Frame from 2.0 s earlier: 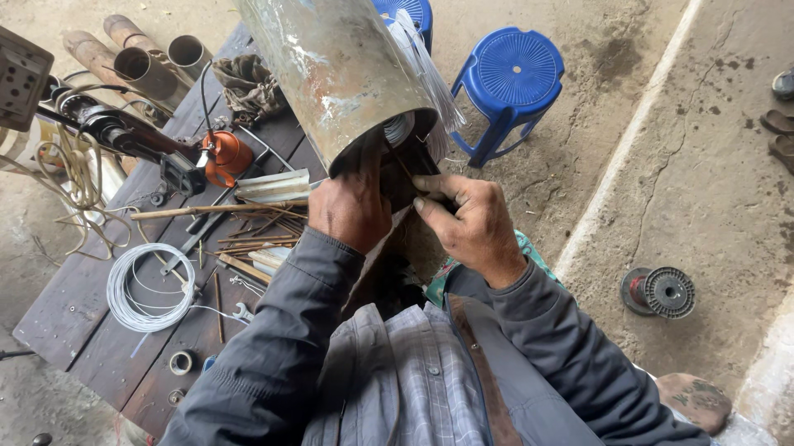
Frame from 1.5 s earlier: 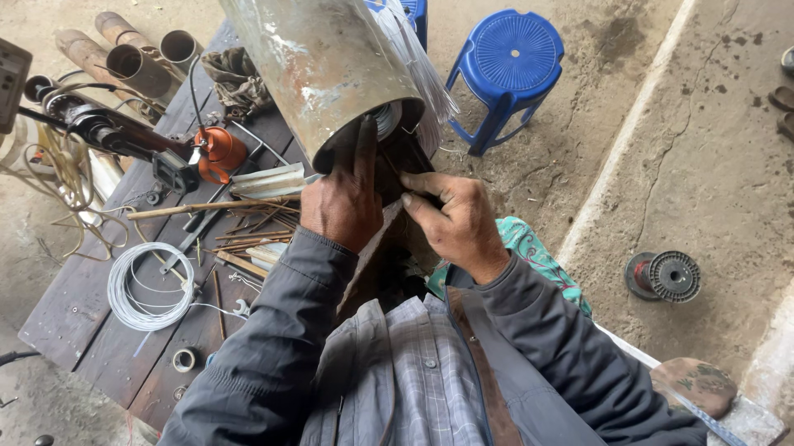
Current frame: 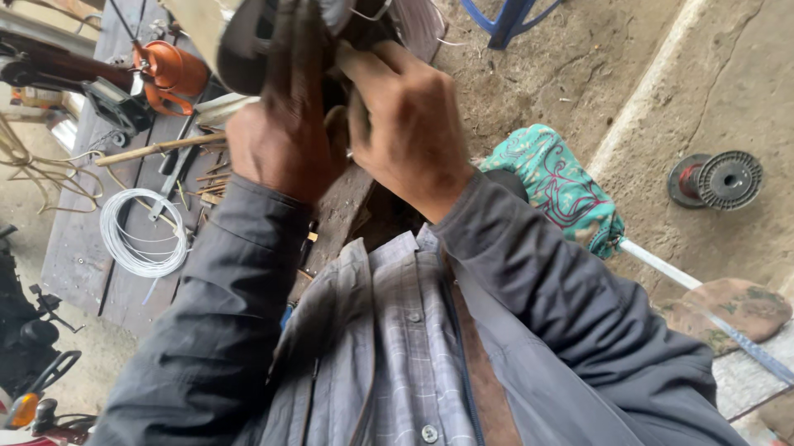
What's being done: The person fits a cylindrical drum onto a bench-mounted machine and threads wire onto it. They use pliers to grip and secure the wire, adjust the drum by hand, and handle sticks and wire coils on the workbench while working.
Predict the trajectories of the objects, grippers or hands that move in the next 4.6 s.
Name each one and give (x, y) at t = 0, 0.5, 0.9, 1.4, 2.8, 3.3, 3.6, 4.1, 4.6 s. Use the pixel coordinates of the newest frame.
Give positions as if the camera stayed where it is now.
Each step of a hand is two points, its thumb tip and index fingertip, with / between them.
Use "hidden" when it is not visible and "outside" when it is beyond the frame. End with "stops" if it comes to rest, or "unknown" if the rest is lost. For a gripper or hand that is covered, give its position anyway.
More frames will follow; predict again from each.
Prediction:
large metal cylinder drum: (267, 27) (246, 48) (231, 42) (239, 25) (288, 9) (212, 22) (206, 13) outside outside
left hand: (339, 111)/(298, 10) (329, 116)/(283, 21) (236, 89)/(141, 22) (217, 78)/outside (264, 49)/outside (210, 79)/outside (199, 91)/(130, 4) (288, 55)/outside (343, 58)/outside
right hand: (359, 89)/(344, 55) (320, 51)/(313, 29) (331, 66)/(320, 45) unknown

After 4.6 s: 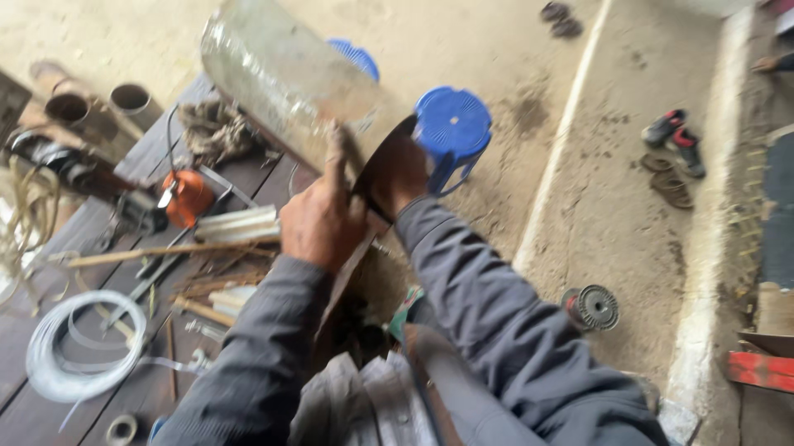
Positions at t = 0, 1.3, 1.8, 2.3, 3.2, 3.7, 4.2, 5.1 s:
large metal cylinder drum: (304, 99) (294, 93) (294, 101) (308, 105) (324, 105) (332, 124) (332, 131) (333, 143)
left hand: (357, 201)/(330, 128) (358, 85)/(341, 65) (361, 88)/(347, 67) (356, 91)/(345, 59) (337, 87)/(326, 62) (323, 86)/(308, 57) unknown
right hand: (361, 177)/(394, 153) (328, 168)/(318, 114) (346, 176)/(344, 137) (366, 185)/(357, 155) (396, 198)/(408, 190) (300, 312)/(298, 267) (356, 267)/(355, 253) (379, 224)/(382, 213)

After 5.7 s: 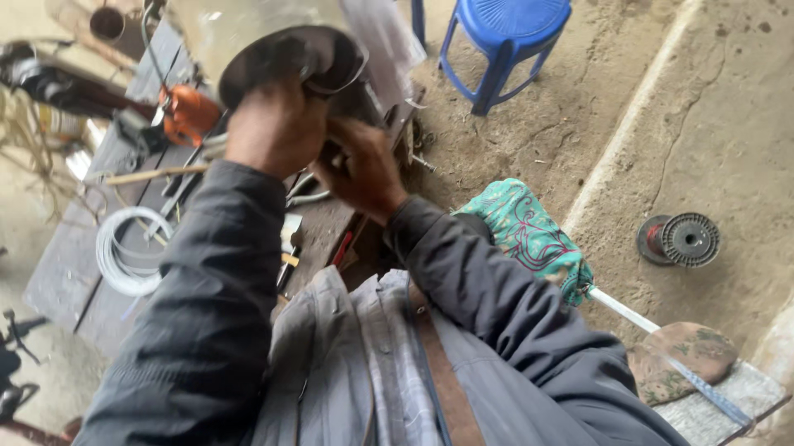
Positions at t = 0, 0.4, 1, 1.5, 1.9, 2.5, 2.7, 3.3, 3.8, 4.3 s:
large metal cylinder drum: (267, 37) (230, 65) (260, 78) (285, 54) (292, 31) outside outside outside (287, 15) (309, 33)
left hand: (318, 93)/(307, 64) (276, 91)/(288, 82) (276, 141)/(279, 64) (304, 143)/(288, 63) (321, 137)/(297, 77) (379, 140)/(371, 114) (411, 136)/(391, 105) (402, 126)/(391, 77) (306, 109)/(230, 92) (301, 60)/(217, 39)
right hand: (313, 156)/(317, 137) (309, 140)/(318, 124) (304, 162)/(298, 89) (337, 143)/(318, 112) (318, 72)/outside (330, 43)/outside (334, 28)/outside (349, 8)/outside (326, 97)/(309, 71) (340, 71)/(320, 60)

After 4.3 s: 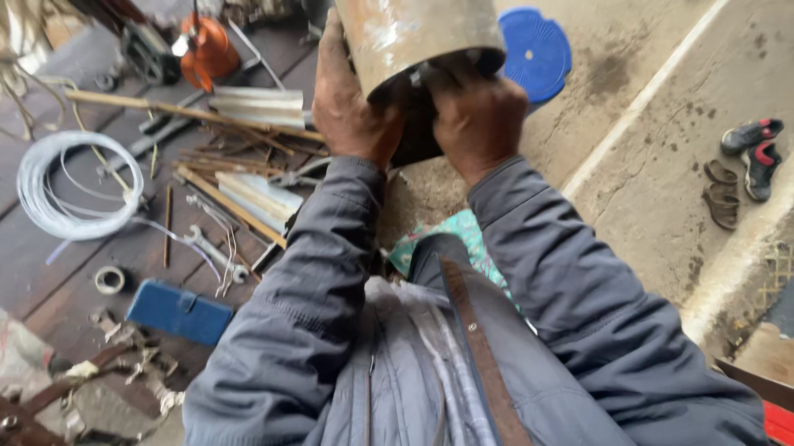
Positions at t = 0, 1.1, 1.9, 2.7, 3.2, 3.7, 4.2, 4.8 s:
large metal cylinder drum: (422, 40) outside outside outside outside outside outside outside
large bundle of white wire coils: (475, 87) (475, 87) (475, 87) (371, 123) (404, 3) (332, 36) (356, 99) (348, 100)
left hand: (404, 61)/(333, 8) (319, 71)/(285, 15) (330, 52)/(303, 7) outside (498, 93)/outside (455, 94)/outside outside outside
right hand: (439, 86)/(426, 70) (416, 225)/(426, 214) (432, 254)/(436, 243) (493, 211)/(492, 202) (521, 116)/(519, 110) (442, 55)/(503, 13) outside outside

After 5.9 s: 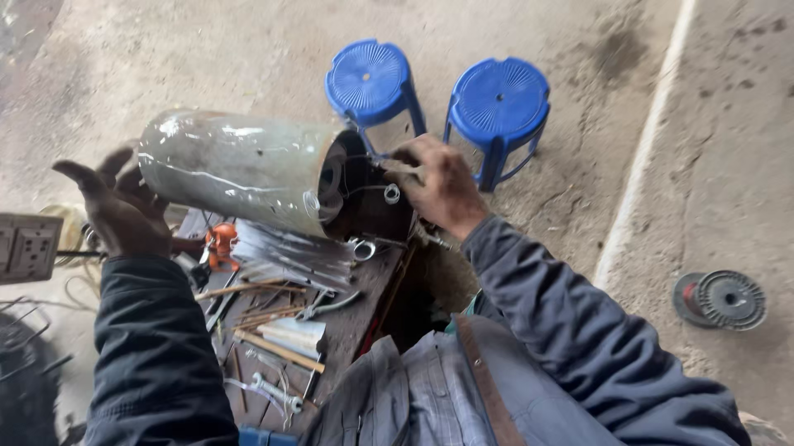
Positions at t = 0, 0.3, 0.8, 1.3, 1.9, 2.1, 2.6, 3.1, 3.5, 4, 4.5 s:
large metal cylinder drum: (248, 167) (245, 172) (231, 183) (230, 186) (237, 176) (238, 173) (246, 175) (239, 181) (240, 182) (261, 179) (271, 179)
small loop of white wire: (392, 193) hidden hidden hidden (389, 198) (387, 205) (384, 219) (380, 234) stops
left hand: (62, 168)/(130, 146) (140, 135)/(151, 127) (134, 155)/(133, 139) (140, 159)/(138, 141) (139, 149)/(150, 146) (144, 145)/(157, 155) (146, 151)/(160, 167) (138, 161)/(155, 176) (141, 164)/(157, 175) (153, 154)/(156, 150) (157, 151)/(157, 153)
right hand: (386, 174)/(395, 159) (362, 206)/(352, 177) (354, 225)/(334, 167) (346, 250)/(318, 199) (398, 207)/(393, 182) (380, 219)/(374, 187) (347, 244)/(340, 220) (357, 209)/(344, 201) (344, 196)/(342, 209) (349, 191)/(346, 202) (350, 186)/(355, 164)

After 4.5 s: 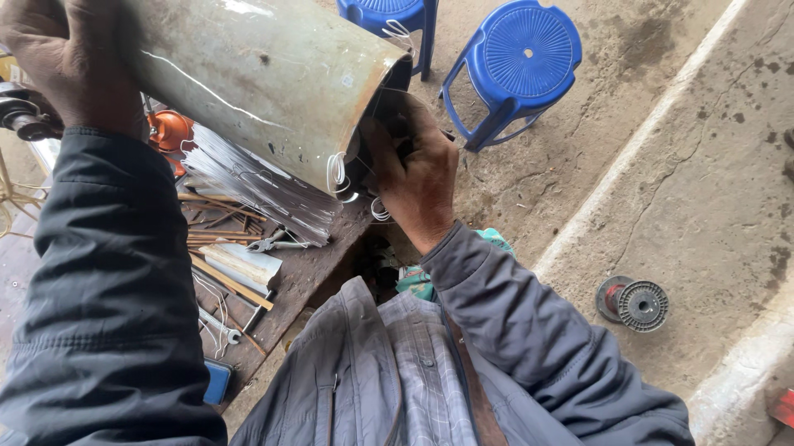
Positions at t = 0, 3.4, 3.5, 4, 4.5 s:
large metal cylinder drum: (254, 77) hidden (239, 99) (206, 105) (258, 63)
small loop of white wire: (380, 209) (380, 209) (383, 209) (397, 206) hidden
right hand: (367, 127)/(381, 100) (361, 140)/(367, 131) (354, 142)/(361, 133) (395, 192)/(395, 168) (389, 197)/(398, 172)

